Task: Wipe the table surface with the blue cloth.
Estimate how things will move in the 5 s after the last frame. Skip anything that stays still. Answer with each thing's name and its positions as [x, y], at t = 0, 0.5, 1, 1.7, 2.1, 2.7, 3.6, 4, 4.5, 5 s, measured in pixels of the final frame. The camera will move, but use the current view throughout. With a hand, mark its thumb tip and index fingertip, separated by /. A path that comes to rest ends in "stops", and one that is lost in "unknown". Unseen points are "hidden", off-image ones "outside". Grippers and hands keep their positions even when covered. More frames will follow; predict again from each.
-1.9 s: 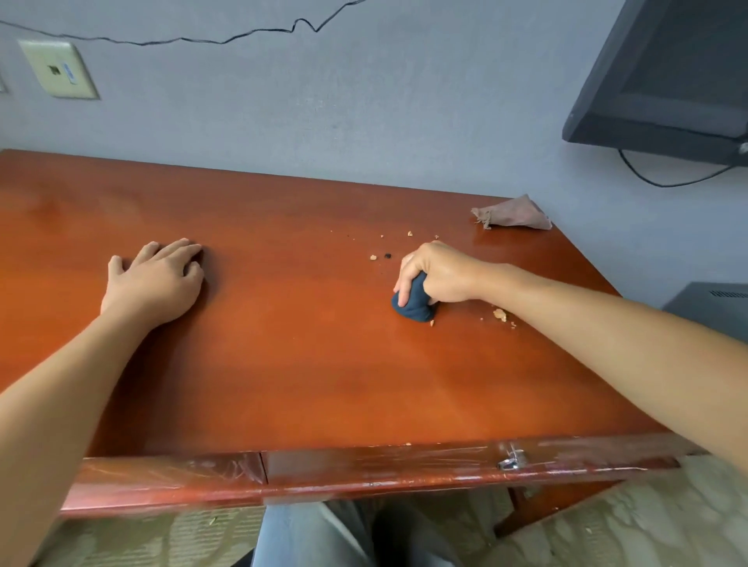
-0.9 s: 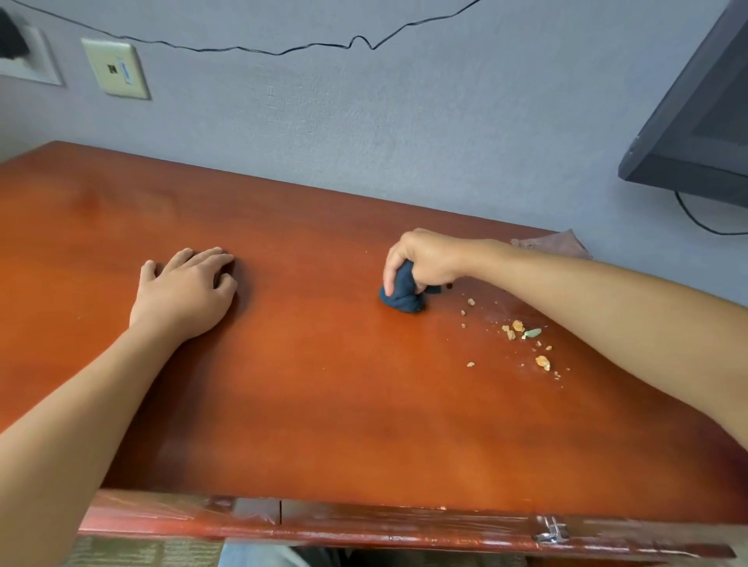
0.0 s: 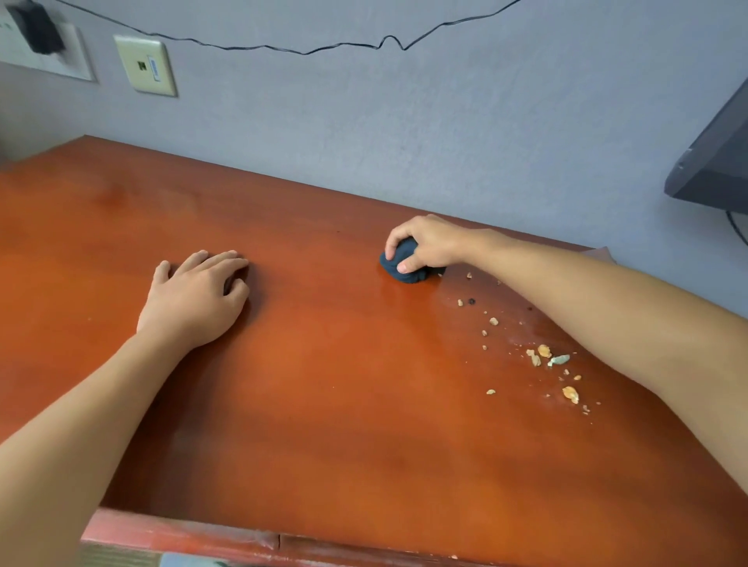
blue cloth: [406, 261] [451, 239] [391, 255] [384, 204] [301, 242] [304, 266] [502, 345] [385, 397] [311, 375] [357, 408]
left hand: [236, 279]/[244, 260] [236, 278]/[244, 260] [269, 279]/[255, 264] [306, 277]/[282, 248] [276, 272]/[257, 274] [219, 258]/[217, 254] [262, 281]/[248, 284] [297, 344]/[292, 305] [254, 337]/[284, 312] [282, 343]/[290, 312]
right hand: [398, 273]/[389, 260] [439, 248]/[432, 234] [384, 267]/[380, 256] [376, 209]/[374, 201] [296, 250]/[285, 239] [325, 280]/[297, 272] [450, 319]/[445, 311] [379, 399]/[377, 382] [317, 377]/[319, 367] [365, 420]/[362, 416]

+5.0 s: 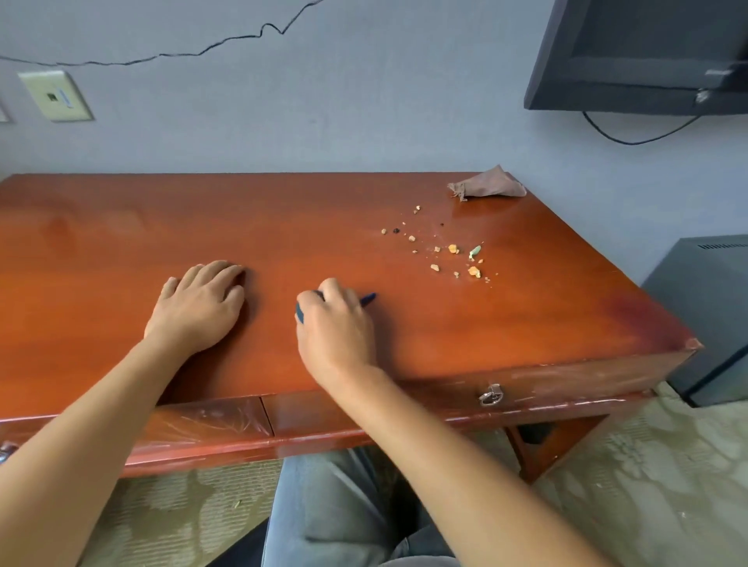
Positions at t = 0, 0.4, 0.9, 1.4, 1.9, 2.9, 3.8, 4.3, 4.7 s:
blue cloth: [304, 311] [475, 320] [544, 297] [576, 293] [419, 313] [380, 204] [418, 197] [427, 183] [433, 216]
left hand: [237, 285]/[240, 265] [254, 288]/[263, 272] [385, 304]/[372, 271] [390, 308]/[383, 271] [369, 302]/[362, 287] [374, 208]/[371, 188] [405, 194]/[416, 183] [409, 182]/[427, 175] [410, 212]/[435, 204]
right hand: [313, 318]/[310, 316] [474, 314]/[482, 300] [534, 294]/[535, 282] [568, 291]/[563, 278] [413, 319]/[416, 293] [555, 265]/[557, 251] stops

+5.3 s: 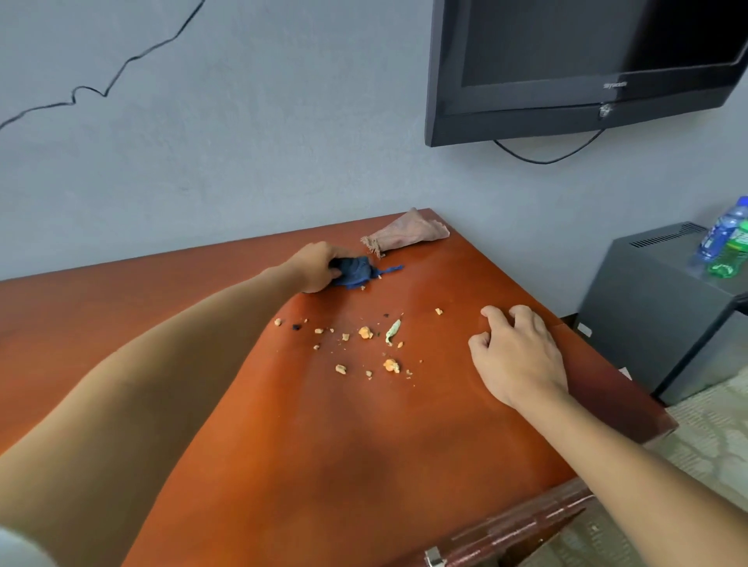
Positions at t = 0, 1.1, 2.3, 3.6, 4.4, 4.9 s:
blue cloth: [353, 271] [261, 320] [392, 342] [554, 300] [406, 311] [511, 240]
pile of food crumbs: [366, 338] [366, 338] [424, 327] [555, 309] hidden hidden
left hand: [333, 272]/[355, 255] [217, 360]/[259, 303] [421, 381]/[375, 315] [572, 298]/[531, 287] [414, 333]/[382, 302] [505, 214]/[491, 241]
right hand: [487, 333]/[491, 309] [487, 332]/[492, 308] [515, 330]/[505, 308] [731, 307]/[720, 292] [671, 294]/[650, 288] [659, 300]/[635, 296]

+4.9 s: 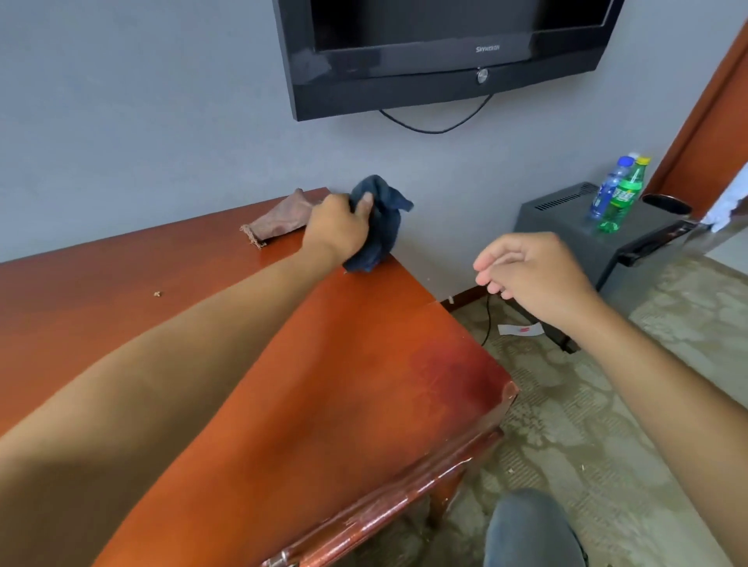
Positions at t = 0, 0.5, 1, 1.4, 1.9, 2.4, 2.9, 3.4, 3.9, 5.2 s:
blue cloth: [376, 222] [428, 267] [449, 218] [160, 247] [116, 281] [421, 253] [275, 310] [404, 241] [308, 268] [216, 505]
left hand: [366, 195]/[358, 225] [421, 201]/[422, 233] [301, 261]/[301, 278] [150, 213]/[172, 216] [121, 295]/[121, 264] [394, 262]/[406, 250] [278, 344]/[269, 293] [383, 242]/[396, 227] [212, 323]/[230, 294] [121, 423]/[156, 385]
right hand: [501, 274]/[478, 273] [419, 249]/[430, 240] [490, 198]/[498, 205] [151, 216]/[142, 227] [309, 222]/[308, 234] [421, 216]/[413, 226] [399, 254]/[389, 267] [420, 268]/[413, 244] [304, 275]/[331, 256] [231, 493]/[226, 434]

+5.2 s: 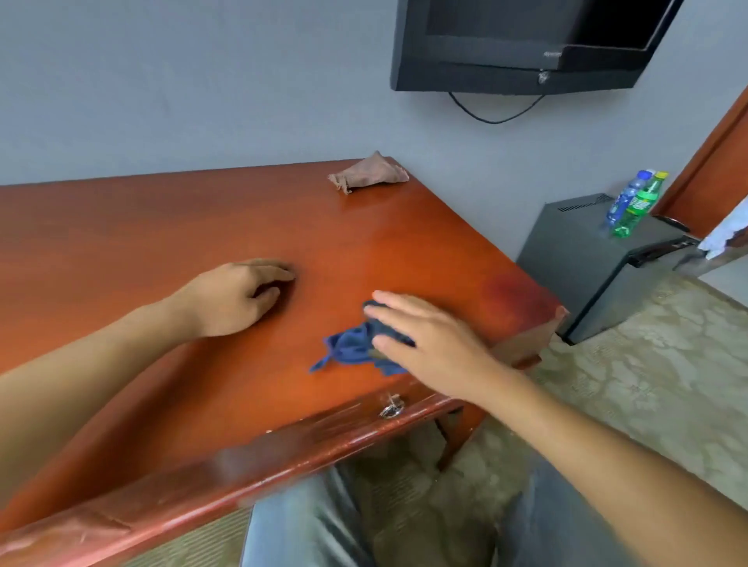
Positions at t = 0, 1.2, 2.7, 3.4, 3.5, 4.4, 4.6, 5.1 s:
blue cloth: [365, 344] outside outside outside outside [21, 359] [244, 291] [446, 299]
left hand: [277, 291]/[295, 272] outside outside outside outside [18, 302]/[34, 272] [213, 289]/[218, 263] [394, 304]/[381, 268]
right hand: [381, 333]/[369, 301] outside outside outside outside [7, 356]/[42, 330] [245, 286]/[265, 277] [455, 304]/[474, 301]

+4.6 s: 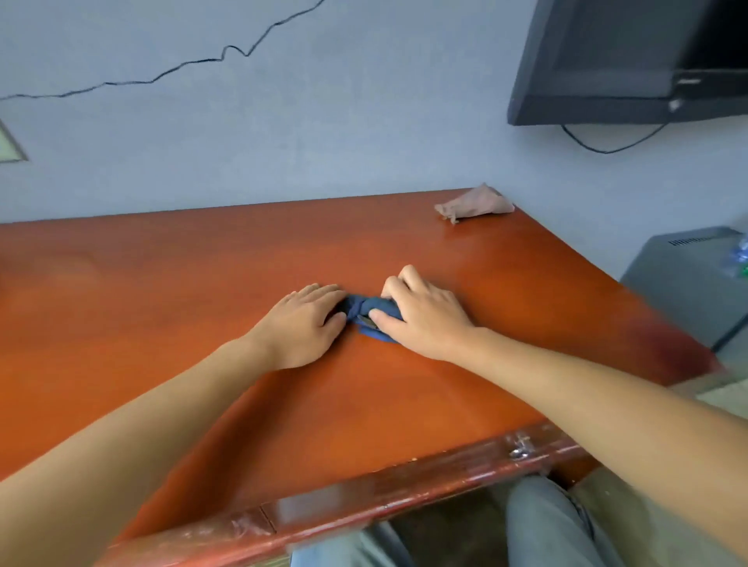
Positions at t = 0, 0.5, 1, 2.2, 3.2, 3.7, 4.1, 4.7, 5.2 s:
blue cloth: [372, 316] [576, 339] [644, 335] [711, 349] [700, 380] [727, 376] [723, 356] [683, 385] [659, 383]
left hand: [345, 311]/[343, 287] [519, 340]/[499, 300] [594, 360]/[582, 321] [677, 334]/[645, 294] [688, 341]/[652, 298] stops
right hand: [374, 311]/[390, 303] [588, 346]/[609, 344] [667, 330]/[669, 326] [713, 330]/[713, 344] [681, 359]/[680, 363] [710, 362]/[715, 367] [716, 345]/[721, 355] [665, 363]/[668, 374] [642, 363]/[640, 367]

